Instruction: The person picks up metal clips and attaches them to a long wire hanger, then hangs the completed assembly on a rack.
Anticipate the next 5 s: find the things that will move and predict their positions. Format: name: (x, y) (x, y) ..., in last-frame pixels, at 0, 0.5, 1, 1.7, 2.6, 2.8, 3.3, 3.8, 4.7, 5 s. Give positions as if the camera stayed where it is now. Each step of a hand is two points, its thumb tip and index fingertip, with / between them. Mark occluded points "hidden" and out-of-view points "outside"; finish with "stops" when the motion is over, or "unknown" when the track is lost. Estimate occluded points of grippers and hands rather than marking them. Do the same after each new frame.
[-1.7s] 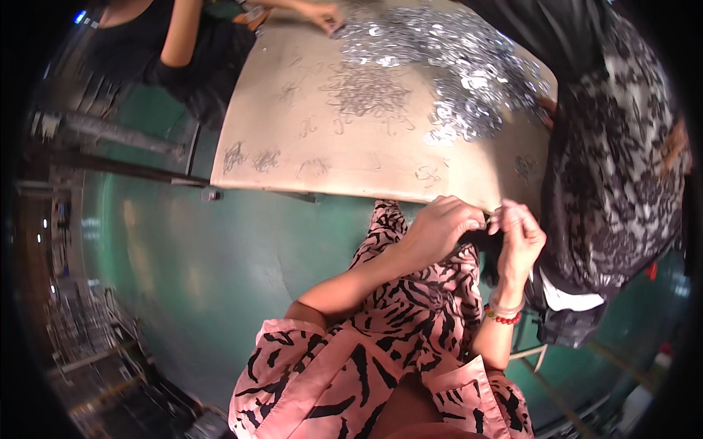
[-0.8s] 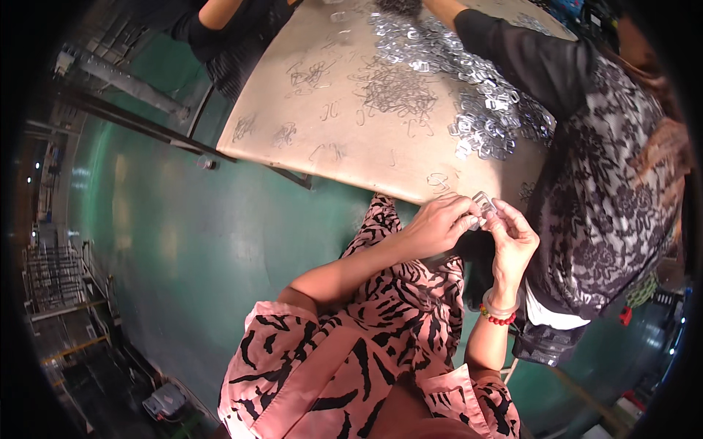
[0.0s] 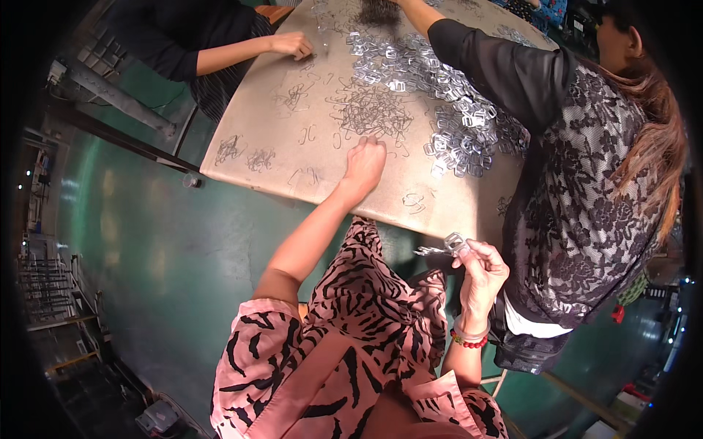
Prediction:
chain of metal clips linked by wire hooks: (442, 247) (438, 246) (450, 246) (430, 241) (439, 232) (448, 239) (440, 241) (462, 249) (446, 248) (447, 240)
silver metal clip: hidden hidden hidden (445, 165) (450, 235) (454, 236) (450, 238) hidden hidden hidden
silver metal clip: hidden hidden hidden hidden hidden hidden hidden hidden (473, 158) (466, 200)
left hand: (383, 151)/(376, 151) (417, 186)/(415, 183) (449, 240)/(451, 235) (430, 232)/(433, 229) (407, 154)/(410, 145) (392, 144)/(392, 142) (377, 120)/(382, 116) (457, 249)/(456, 242) (444, 241)/(445, 238) (448, 234)/(449, 231)
right hand: (464, 250)/(468, 242) (453, 248)/(458, 238) (452, 248)/(457, 240) (452, 172)/(454, 162) (462, 244)/(465, 237) (460, 248)/(465, 238) (461, 243)/(465, 235) (463, 248)/(469, 246) (478, 167)/(479, 157) (470, 207)/(474, 199)

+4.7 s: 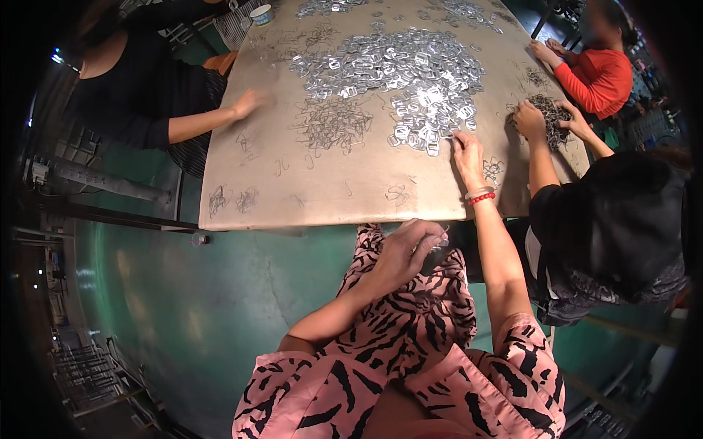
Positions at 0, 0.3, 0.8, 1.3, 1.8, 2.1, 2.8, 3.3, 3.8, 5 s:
chain of metal clips linked by wire hooks: (440, 244) (440, 235) (452, 219) (440, 234) (446, 249) (445, 248) (444, 245) (459, 246) (456, 246) (452, 236)
silver metal clip: (448, 135) (450, 184) (457, 211) (454, 225) (465, 234) (459, 232) (460, 230) hidden hidden hidden
left hand: (436, 237)/(437, 233) (438, 229)/(439, 224) (432, 214)/(426, 200) (342, 148)/(344, 149) (342, 143)/(345, 142) (339, 138)/(340, 133) (345, 121)/(346, 116) (455, 247)/(453, 240) (450, 244)/(448, 237) (445, 240)/(444, 233)
right hand: (457, 143)/(454, 132) (456, 190)/(458, 180) (466, 218)/(469, 206) (462, 233)/(464, 221) (471, 239)/(473, 230) (468, 236)/(470, 227) (467, 237)/(470, 227) (459, 247)/(462, 237) (454, 246)/(456, 240) (461, 235)/(465, 225)

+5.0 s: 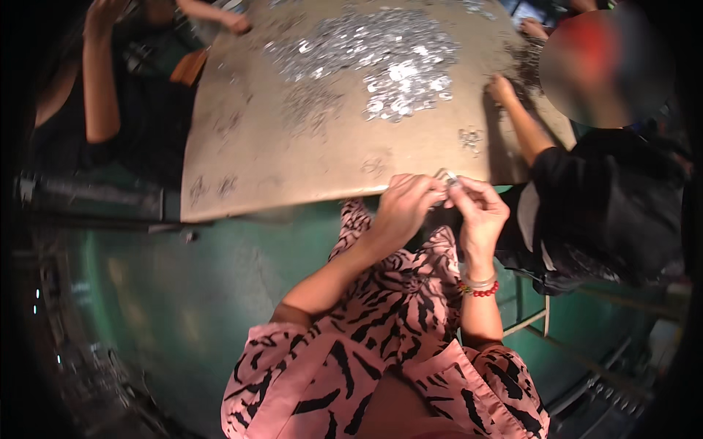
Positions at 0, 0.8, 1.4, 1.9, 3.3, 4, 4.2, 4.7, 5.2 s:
chain of metal clips linked by wire hooks: (444, 192) (419, 206) (416, 210) (431, 209) (449, 187) (419, 206) (416, 214) (442, 200) (425, 201)
silver metal clip: (446, 178) (417, 195) (424, 198) hidden hidden hidden hidden hidden hidden
silver metal clip: hidden hidden hidden hidden (451, 172) (445, 192) (438, 199) hidden hidden
left hand: (437, 196)/(435, 189) (317, 136)/(313, 137) (415, 181)/(414, 175) (433, 200)/(431, 193) (439, 197)/(435, 187) (290, 145)/(289, 141) (299, 135)/(295, 133) (438, 208)/(434, 198) (418, 197)/(418, 192)
right hand: (452, 190)/(457, 180) (428, 202)/(429, 194) (434, 202)/(436, 191) (437, 207)/(441, 200) (461, 180)/(464, 173) (456, 200)/(459, 192) (451, 203)/(454, 195) (447, 203)/(453, 193) (442, 137)/(436, 136)

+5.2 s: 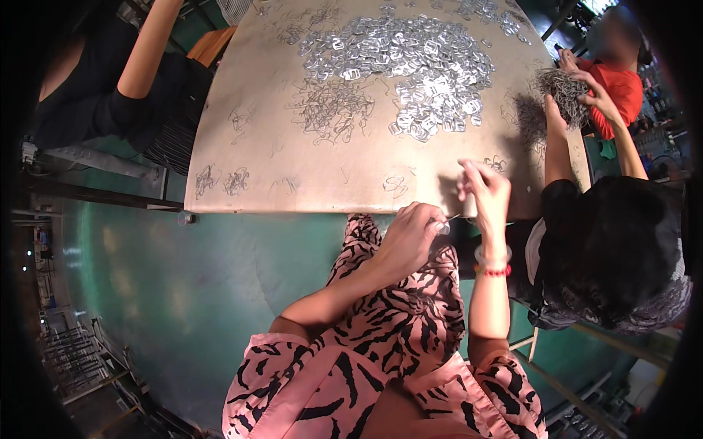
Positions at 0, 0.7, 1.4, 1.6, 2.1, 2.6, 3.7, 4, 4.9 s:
chain of metal clips linked by wire hooks: (444, 227) (459, 217) (443, 223) (442, 231) (448, 247) (447, 242) (450, 250) (439, 252) (453, 234)
silver metal clip: hidden (458, 184) (471, 212) (472, 220) (474, 232) (471, 230) (470, 236) (455, 243) hidden
left hand: (438, 223)/(439, 217) (449, 210)/(448, 203) (346, 140)/(347, 137) (331, 138)/(332, 134) (344, 129)/(342, 121) (349, 130)/(345, 127) (334, 97)/(332, 99) (404, 145)/(402, 142) (451, 230)/(450, 227)
right hand: (467, 167)/(461, 164) (465, 187)/(469, 172) (480, 222)/(486, 207) (480, 231)/(486, 218) (482, 240)/(487, 228) (480, 237)/(482, 228) (479, 245)/(483, 234) (464, 251)/(468, 240) (440, 159)/(437, 141)

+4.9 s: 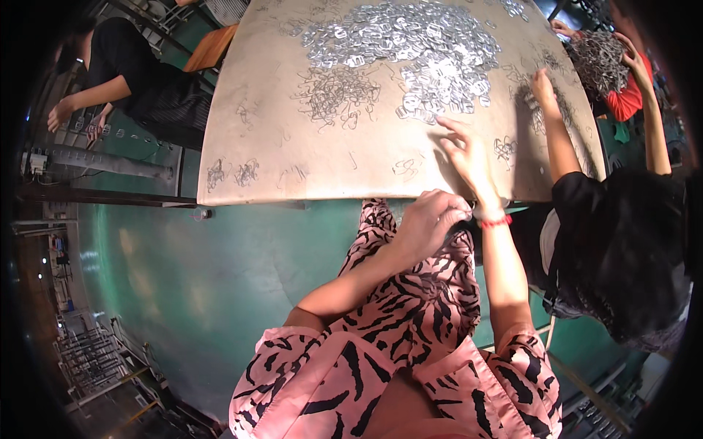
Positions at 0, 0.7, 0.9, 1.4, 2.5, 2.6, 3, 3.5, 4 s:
chain of metal clips linked by wire hooks: (462, 217) (475, 194) (478, 196) (456, 202) (473, 207) (476, 209) (473, 206) (514, 208) hidden
silver metal clip: (432, 119) (480, 168) (484, 174) (487, 182) (496, 179) (499, 181) (488, 183) (523, 199) hidden
left hand: (460, 212)/(460, 209) (471, 192)/(470, 187) (472, 191)/(469, 186) (325, 122)/(322, 120) (298, 100)/(292, 100) (301, 98)/(296, 98) (468, 163)/(472, 145) (518, 209)/(534, 191) unknown
right hand: (448, 141)/(443, 123) (486, 174)/(490, 156) (492, 187)/(497, 171) (497, 188)/(500, 177) (507, 188)/(510, 172) (511, 191)/(515, 175) (502, 192)/(504, 176) (523, 202)/(531, 190) unknown

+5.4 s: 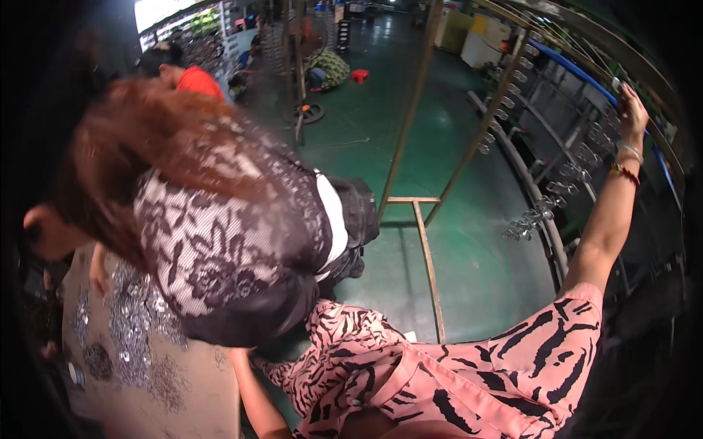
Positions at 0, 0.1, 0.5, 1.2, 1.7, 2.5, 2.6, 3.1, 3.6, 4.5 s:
chain of metal clips linked by wire hooks: (571, 173) (548, 165) hidden hidden hidden hidden hidden hidden hidden hidden
silver metal clip: hidden hidden hidden hidden (184, 326) (200, 321) (197, 317) hidden hidden (211, 317)
left hand: (267, 332)/(264, 329) (259, 338)/(256, 335) (291, 354)/(286, 355) (192, 401)/(185, 398) (188, 409)/(187, 406) (180, 371)/(179, 371) (175, 388)/(176, 389) (117, 373)/(119, 376) (106, 377)/(105, 379) (198, 325)/(187, 325)
right hand: (627, 86)/(625, 82) (605, 80)/(601, 74) (418, 216)/(398, 207) (202, 335)/(196, 338) (192, 328)/(185, 328) (200, 319)/(196, 317) (196, 315)/(193, 314) (195, 309)/(190, 299) (193, 305)/(186, 299) (210, 314)/(209, 313)

